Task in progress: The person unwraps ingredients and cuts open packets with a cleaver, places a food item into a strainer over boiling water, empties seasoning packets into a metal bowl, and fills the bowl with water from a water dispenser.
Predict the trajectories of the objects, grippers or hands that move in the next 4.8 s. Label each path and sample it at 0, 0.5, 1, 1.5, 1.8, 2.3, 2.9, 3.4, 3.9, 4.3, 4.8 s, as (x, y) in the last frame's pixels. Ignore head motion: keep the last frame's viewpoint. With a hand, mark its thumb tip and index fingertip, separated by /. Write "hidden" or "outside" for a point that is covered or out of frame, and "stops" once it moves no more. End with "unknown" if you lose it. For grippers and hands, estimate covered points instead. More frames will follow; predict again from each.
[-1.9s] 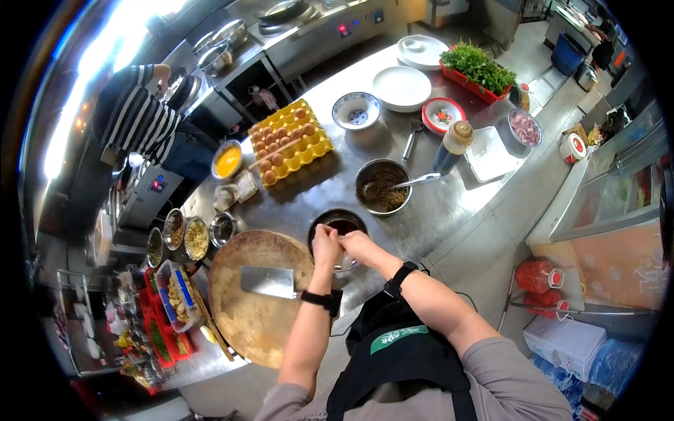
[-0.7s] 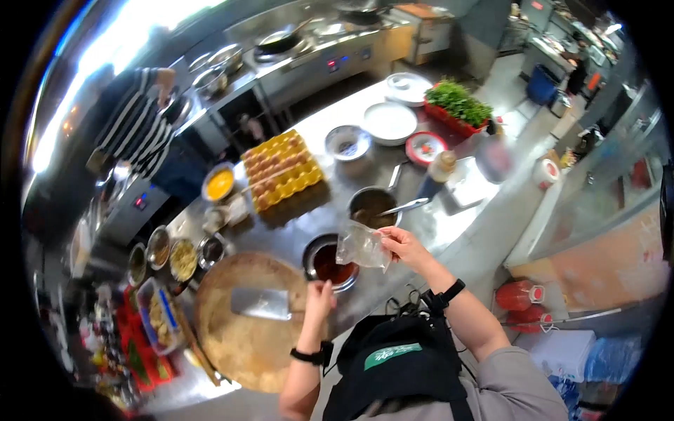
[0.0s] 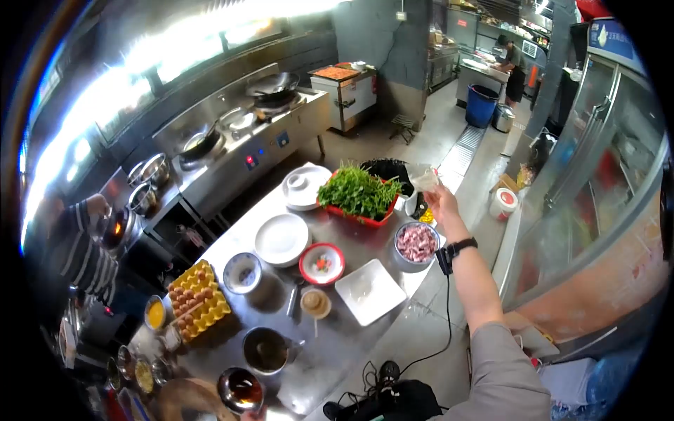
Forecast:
metal bowl with red seasoning: (241, 389) (263, 411) outside outside outside outside (556, 410) stops
left hand: (262, 415)/(259, 408) outside outside outside outside (574, 420)/(582, 413) (563, 412)/(566, 411) stops
right hand: (435, 184)/(433, 183) (448, 247)/(439, 238) outside outside outside outside (552, 420)/outside stops

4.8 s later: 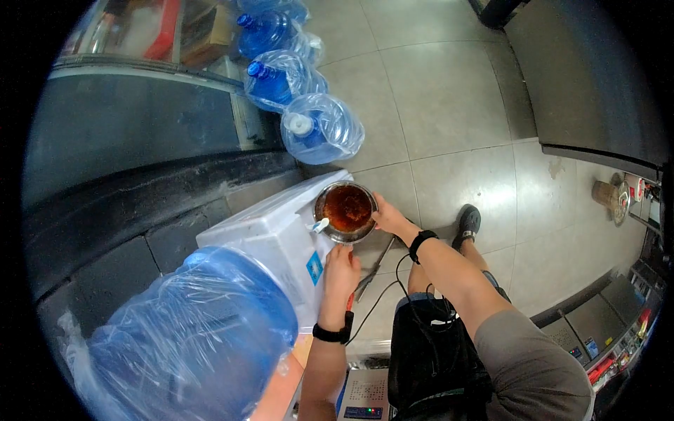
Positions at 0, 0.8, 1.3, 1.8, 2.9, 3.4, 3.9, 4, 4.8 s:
left hand: (355, 260)/(350, 249) (356, 260)/(350, 250) (356, 259)/(350, 249) (358, 257)/(352, 247) (348, 237)/(337, 229) (345, 229)/(336, 227) stops

